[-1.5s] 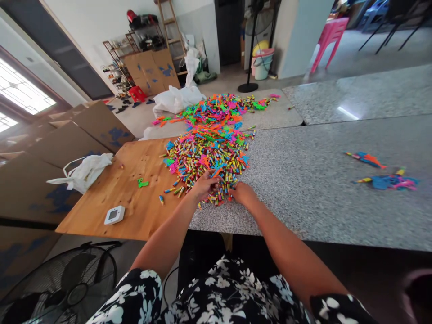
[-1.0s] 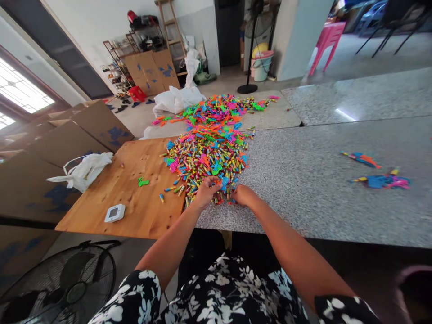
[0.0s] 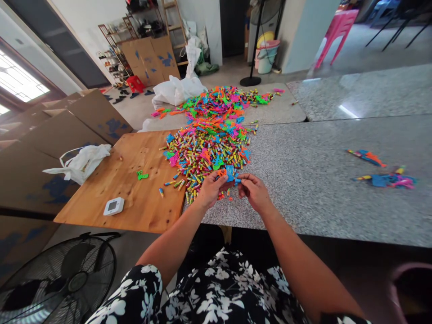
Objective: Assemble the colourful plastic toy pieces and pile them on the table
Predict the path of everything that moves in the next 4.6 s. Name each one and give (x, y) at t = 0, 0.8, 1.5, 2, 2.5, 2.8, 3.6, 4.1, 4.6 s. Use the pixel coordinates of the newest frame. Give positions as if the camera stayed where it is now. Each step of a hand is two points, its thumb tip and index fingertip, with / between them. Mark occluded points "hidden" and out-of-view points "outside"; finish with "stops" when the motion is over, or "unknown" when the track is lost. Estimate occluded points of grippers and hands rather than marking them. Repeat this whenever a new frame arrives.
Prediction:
blue toy gun: (230, 174) (239, 179) (364, 153) stops
orange toy gun: (222, 174) (232, 177) (375, 151) stops
green toy gun: (217, 163) (217, 163) (217, 163) (219, 161) (222, 170) (226, 172) (230, 175) (378, 173) (378, 173)
left hand: (229, 176)/(227, 174) (240, 182)/(235, 179) (246, 192)/(241, 187) (222, 167)/(215, 160) (229, 166)/(224, 167) (231, 167)/(227, 167) (235, 167)/(231, 169) (249, 157)/(245, 151) (246, 155)/(242, 154)
right hand: (241, 180)/(239, 179) (246, 178)/(246, 180) (244, 175)/(240, 174) (236, 181)/(234, 180) (236, 168)/(238, 170) (241, 175)/(245, 173) (239, 177)/(238, 176) (281, 171)/(280, 169) (244, 183)/(246, 184)

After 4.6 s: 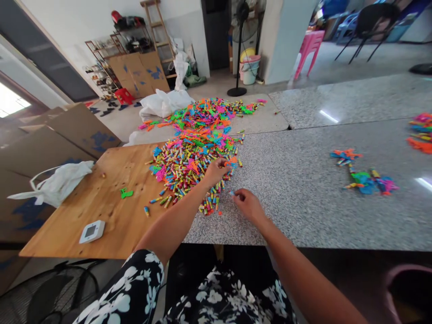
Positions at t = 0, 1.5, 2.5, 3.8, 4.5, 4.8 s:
orange toy gun: (232, 162) (229, 199) (368, 161) stops
left hand: (233, 167)/(230, 166) (230, 198)/(229, 201) (227, 146)/(226, 141) (240, 143)/(232, 136) (222, 172)/(222, 169) unknown
right hand: (234, 195)/(235, 196) (236, 198)/(230, 193) (306, 175)/(301, 178) (240, 188)/(237, 183) (243, 196)/(242, 190) (253, 202)/(253, 203)

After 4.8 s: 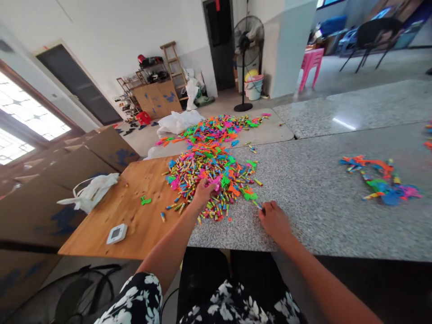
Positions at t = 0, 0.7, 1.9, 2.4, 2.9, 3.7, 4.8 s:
pink toy gun: hidden (215, 198) (257, 196) (351, 179) stops
green toy gun: (250, 195) (250, 195) (250, 195) (250, 195) (239, 194) (234, 190) (246, 194)
right hand: (262, 210)/(262, 211) (242, 209)/(246, 208) (268, 198)/(269, 202) (251, 190)/(251, 191) (243, 188)/(248, 190) (237, 204)/(237, 203) (254, 199)/(254, 199)

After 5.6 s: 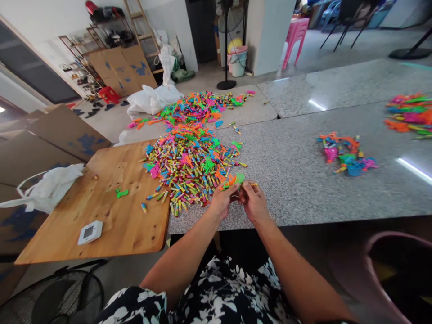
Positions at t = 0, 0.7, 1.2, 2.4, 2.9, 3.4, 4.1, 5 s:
green toy gun: (239, 179) (306, 153) stops
green toy gun: (209, 166) (208, 164) (198, 165) (220, 178) (325, 159) stops
orange toy gun: hidden hidden hidden hidden (220, 172) (216, 176) (207, 184) (210, 177)
left hand: (241, 184)/(238, 186) (211, 169)/(204, 166) (206, 169)/(203, 169) (229, 182)/(224, 192) (225, 176)/(219, 170) unknown
right hand: (244, 183)/(244, 188) (244, 163)/(245, 163) (227, 167)/(231, 169) (230, 177)/(231, 180) (268, 156)/(263, 158) (233, 166)/(232, 167) (219, 180)/(221, 178) (224, 182)/(222, 181)

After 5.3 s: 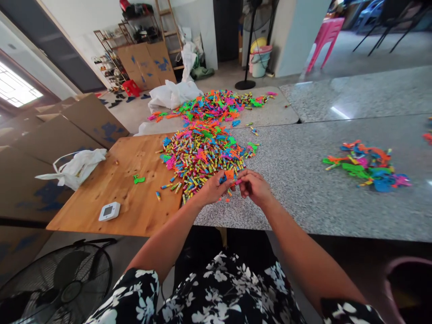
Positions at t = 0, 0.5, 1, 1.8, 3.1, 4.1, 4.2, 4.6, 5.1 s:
orange toy gun: (229, 176) (274, 166) hidden hidden hidden hidden hidden hidden hidden
orange toy gun: hidden hidden (224, 152) (225, 166) (234, 175) (409, 165) stops
green toy gun: hidden hidden hidden hidden hidden (238, 148) (230, 151) (226, 175) (232, 188)
left hand: (235, 181)/(231, 183) (236, 164)/(233, 160) (230, 156)/(228, 152) (232, 171)/(226, 170) (247, 178)/(245, 180) (244, 153)/(239, 154) (235, 154)/(231, 158) (225, 173)/(219, 180) (231, 189)/(229, 193)
right hand: (241, 179)/(240, 179) (282, 169)/(282, 169) (248, 175)/(250, 175) (236, 175)/(237, 178) (246, 179)/(247, 185) (256, 150)/(255, 149) (257, 153)/(256, 152) (262, 170)/(259, 167) (237, 184)/(234, 180)

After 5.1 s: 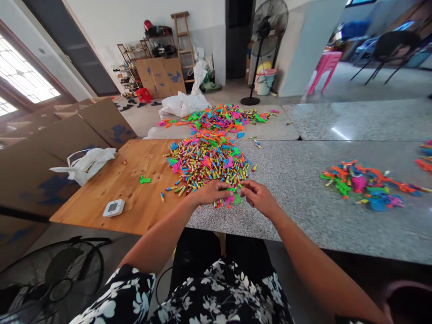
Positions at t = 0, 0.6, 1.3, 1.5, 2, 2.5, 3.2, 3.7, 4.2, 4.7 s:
green toy gun: (235, 194) (235, 201) (327, 173) (327, 173) hidden hidden hidden hidden hidden hidden
pink toy gun: hidden hidden hidden hidden (221, 174) (225, 176) (227, 177) (232, 180) (238, 184) (259, 188)
striped toy dart: hidden hidden hidden (254, 168) (240, 178) (236, 183) (239, 184) (243, 185) (248, 189) (268, 190)
left hand: (235, 195)/(233, 199) (237, 201)/(230, 204) (231, 164)/(226, 157) (229, 166)/(228, 163) (223, 178)/(222, 176) (231, 180)/(227, 179) (233, 180)/(228, 180) (237, 184)/(233, 185) (243, 188)/(239, 187) (257, 188)/(253, 186)
right hand: (241, 190)/(238, 187) (241, 199)/(236, 197) (287, 175)/(283, 174) (258, 174)/(255, 168) (237, 179)/(234, 178) (237, 183)/(233, 184) (239, 186)/(234, 184) (244, 188)/(239, 188) (248, 193)/(244, 191) (267, 190)/(265, 190)

